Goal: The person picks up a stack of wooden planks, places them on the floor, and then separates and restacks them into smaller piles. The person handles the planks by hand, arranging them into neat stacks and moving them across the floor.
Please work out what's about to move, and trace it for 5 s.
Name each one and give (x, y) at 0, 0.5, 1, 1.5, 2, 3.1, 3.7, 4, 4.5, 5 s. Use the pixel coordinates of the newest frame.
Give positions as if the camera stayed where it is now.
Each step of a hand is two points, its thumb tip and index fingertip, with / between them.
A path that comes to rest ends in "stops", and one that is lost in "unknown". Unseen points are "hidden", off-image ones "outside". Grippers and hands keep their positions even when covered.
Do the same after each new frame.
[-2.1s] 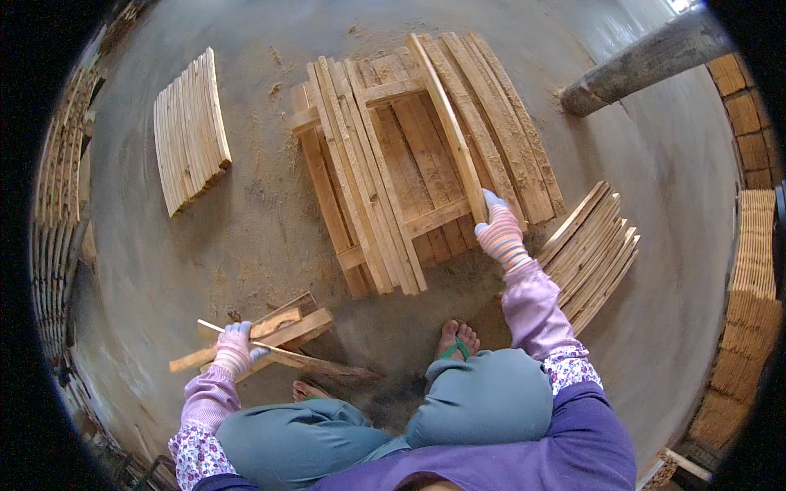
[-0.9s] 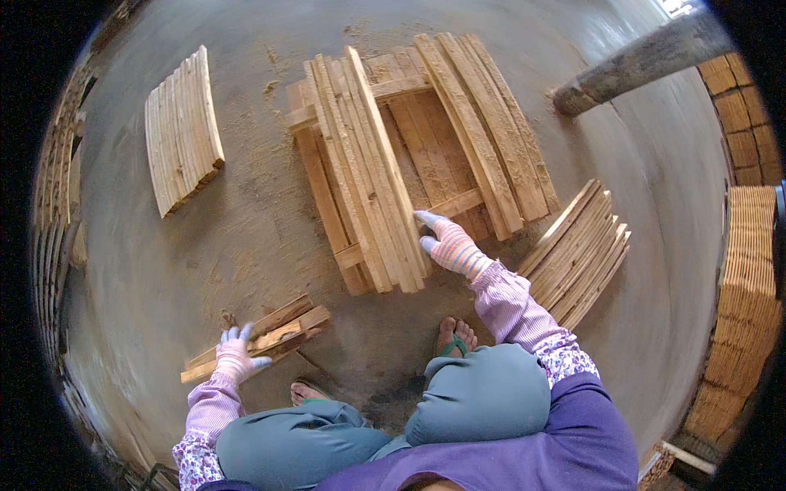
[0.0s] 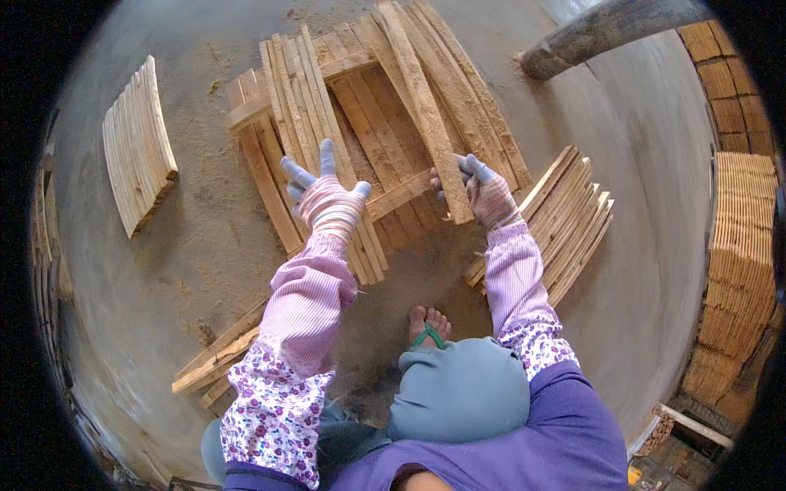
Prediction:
wooden plank: (426, 110) (355, 141) (348, 141) (348, 141) hidden hidden hidden hidden hidden hidden
wooden plank: (411, 104) (411, 104) (398, 122) (362, 140) (362, 140) (362, 140) (362, 140) hidden hidden hidden
wooden plank: hidden hidden hidden (432, 106) (415, 109) (378, 144) stops
wooden plank: hidden hidden hidden hidden (453, 92) (468, 89) (436, 98) (446, 112) (601, 280) (586, 264)
right hand: (470, 154)/(440, 158) (383, 235)/(385, 200) (442, 208)/(439, 186) (437, 206)/(443, 171) (439, 218)/(450, 170) (494, 165)/(503, 152) (457, 195)/(463, 161) (473, 178)/(464, 178) (566, 320)/(568, 324) (554, 246)/(583, 244)

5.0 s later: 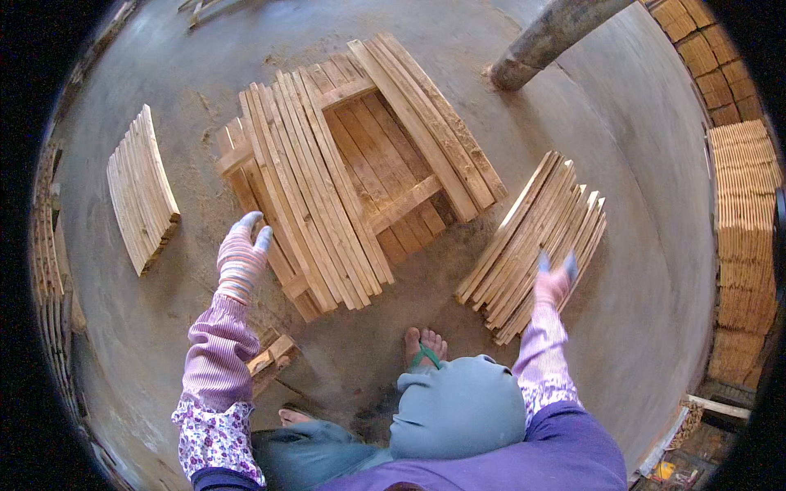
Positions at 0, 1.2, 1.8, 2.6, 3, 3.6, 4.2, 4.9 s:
wooden plank: (418, 124) (381, 147) (361, 172) (572, 229) (603, 283) (573, 268) stops
wooden plank: hidden hidden (422, 132) (422, 132) (422, 132) (412, 116) (400, 141) (598, 291)
left hand: (268, 232)/(258, 219) (319, 233)/(312, 217) (311, 239)/(303, 222) (287, 229)/(283, 211) (295, 231)/(285, 206) (302, 239)/(279, 209) (388, 236)/(380, 213) (372, 241)/(368, 217)
right hand: (542, 254)/(572, 248) (389, 191)/(412, 145) (395, 185)/(382, 192) (563, 253)/(567, 245) (575, 315)/(576, 314) (457, 201)/(456, 168) (420, 201)/(429, 185) (568, 332)/(574, 333)

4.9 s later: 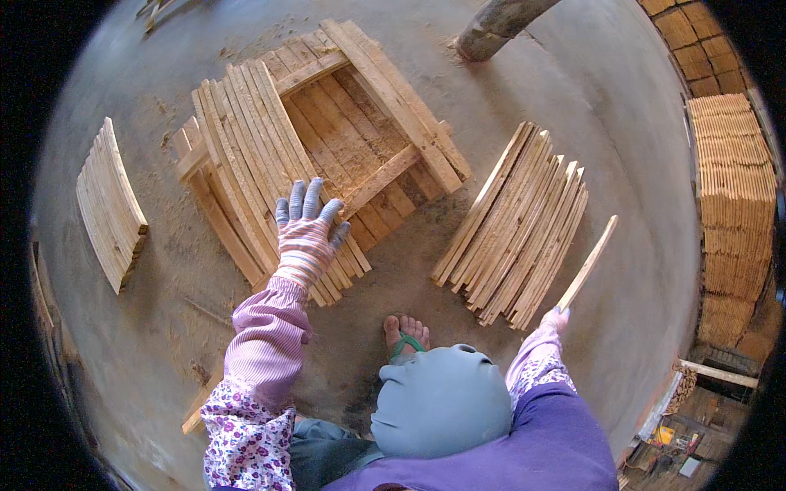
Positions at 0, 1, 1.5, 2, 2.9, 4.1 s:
wooden plank: (588, 264) (575, 247) hidden hidden hidden hidden
wooden plank: (395, 103) (390, 99) (389, 122) (373, 128) (88, 298) (220, 402)
wooden plank: (411, 98) (401, 100) (402, 118) (401, 123) (578, 266) (560, 247)
left hand: (343, 228)/(336, 203) (352, 225)/(343, 200) (384, 220)/(368, 186) (412, 219)/(403, 199) (154, 333)/(150, 323) (258, 183)/(241, 191)
right hand: (559, 307)/(565, 307) (426, 184)/(424, 151) (448, 183)/(406, 175) (428, 195)/(405, 169) (549, 297)/(546, 301) (274, 154)/(300, 135)

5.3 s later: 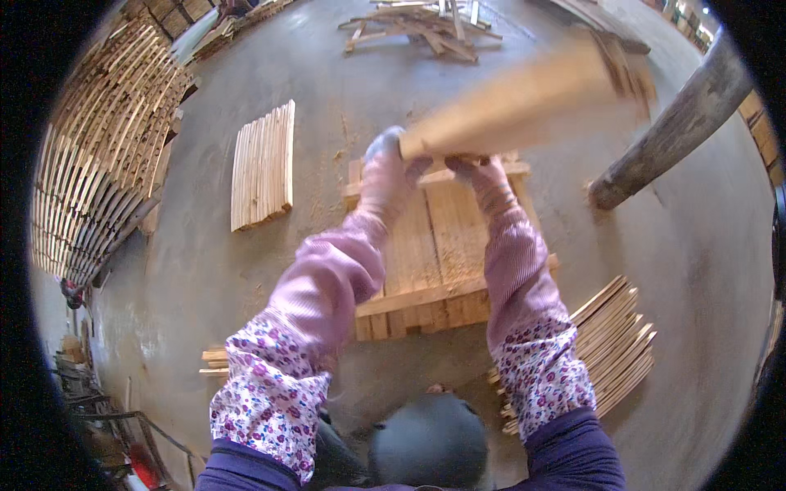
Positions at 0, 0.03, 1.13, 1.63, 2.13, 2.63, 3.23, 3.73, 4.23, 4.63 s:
bundle of wooden planks: (473, 129) (485, 136) (287, 116) (234, 193) (243, 170) stops
pale wooden plank: (436, 176) (436, 176) (436, 176) (436, 176) (436, 176) (428, 178) (460, 249) (424, 233) (499, 259) (540, 274)
pale wooden plank: hidden hidden hidden hidden hidden (385, 167) (436, 251) (438, 260) (499, 270) (537, 282)
wooden slat with dark edge: hidden hidden hidden hidden hidden hidden (474, 271) (474, 271) (453, 288) (406, 224)
left hand: (423, 160)/(405, 135) (436, 162)/(420, 134) (292, 137)/(261, 113) (241, 199)/(233, 199) (249, 171)/(240, 174) (244, 178)/(235, 171) (328, 254)/(333, 231) (358, 278)/(382, 277) (390, 309)/(403, 284) (372, 275)/(384, 268)
right hand: (453, 152)/(460, 137) (466, 149)/(468, 138) (340, 131)/(362, 100) (251, 198)/(277, 176) (256, 183)/(280, 162) (352, 162)/(377, 154) (413, 271)/(430, 264) (419, 282)/(429, 276) (451, 289)/(474, 286) (490, 297)/(511, 297)

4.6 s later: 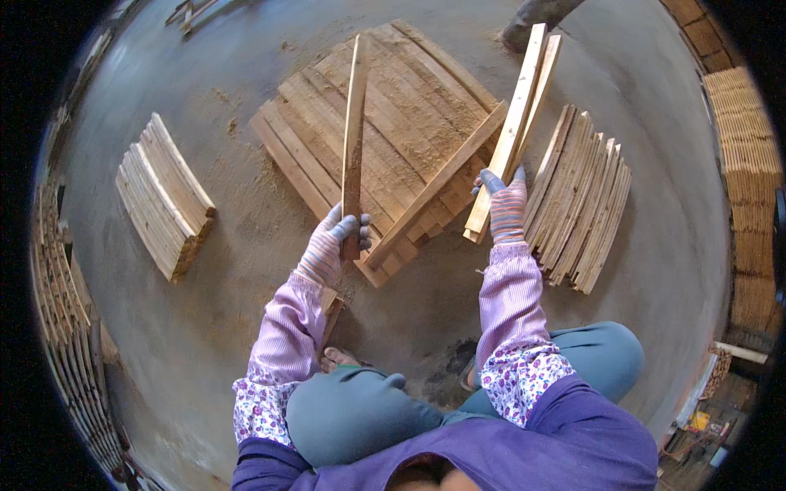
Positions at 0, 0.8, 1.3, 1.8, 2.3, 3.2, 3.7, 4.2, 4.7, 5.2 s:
pale wooden plank: (512, 129) (493, 135) (494, 135) (512, 133) (436, 119) (170, 179) (176, 180) stops
pale wooden plank: (526, 133) (509, 135) (509, 134) (527, 134) (456, 115) (179, 167) stops
wooden slat with dark edge: (354, 145) (389, 138) hidden hidden hidden hidden hidden hidden hidden hidden
narrow wooden slat: (438, 184) (438, 184) (438, 184) (443, 167) (266, 352) (274, 361) hidden hidden hidden hidden
wooden plank: (307, 190) (307, 190) (307, 190) (307, 190) (307, 190) (307, 190) (307, 190) (307, 190) (320, 199) (300, 231)
left hand: (353, 216)/(358, 203) (368, 227)/(364, 209) (331, 4)/outside (411, 210)/(399, 196) (265, 340)/(276, 342) (235, 287)/(204, 290) (240, 292)/(207, 294) (256, 261)/(238, 248) (337, 226)/(314, 202) (297, 186)/(272, 180)
right hand: (485, 169)/(501, 161) (472, 170)/(485, 165) (471, 180)/(491, 167) (490, 172)/(508, 162) (427, 180)/(444, 160) (178, 199)/(184, 172) (216, 197)/(226, 169) (400, 249)/(396, 205) (414, 259)/(395, 221) (367, 331)/(353, 298)

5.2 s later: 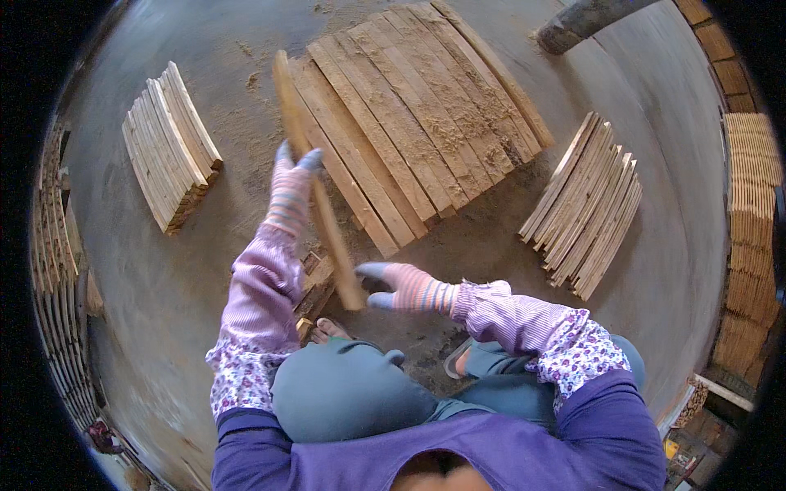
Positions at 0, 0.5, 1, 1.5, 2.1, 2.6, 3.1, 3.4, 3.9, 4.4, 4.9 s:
wooden plank: (313, 190) (270, 314) (309, 291) hidden hidden hidden hidden hidden hidden hidden hidden
wooden plank: (409, 123) (409, 112) (409, 107) (647, 189) (626, 242) (638, 230) (638, 230) hidden hidden hidden hidden
rough plank with bark: hidden hidden (456, 97) (456, 97) (456, 97) (464, 70) (424, 77) (374, 189) (262, 291) (286, 302) hidden
left hand: (317, 144)/(291, 136) (268, 339)/(256, 320) (313, 259)/(306, 229) (383, 203)/(392, 175) (509, 174)/(505, 135) (521, 158)/(521, 133) (420, 126)/(439, 73) (335, 224)/(339, 190) (261, 313)/(252, 296) (313, 230)/(306, 207) (347, 181)/(337, 172)
right hand: (369, 303)/(358, 267) (460, 214)/(458, 169) (447, 170)/(455, 156) (641, 255)/(648, 243) (604, 280)/(603, 283) (521, 125)/(511, 128) (505, 109)/(482, 130) (449, 122)/(413, 159) (385, 207)/(388, 176) (381, 215)/(378, 188) (386, 230)/(383, 181)

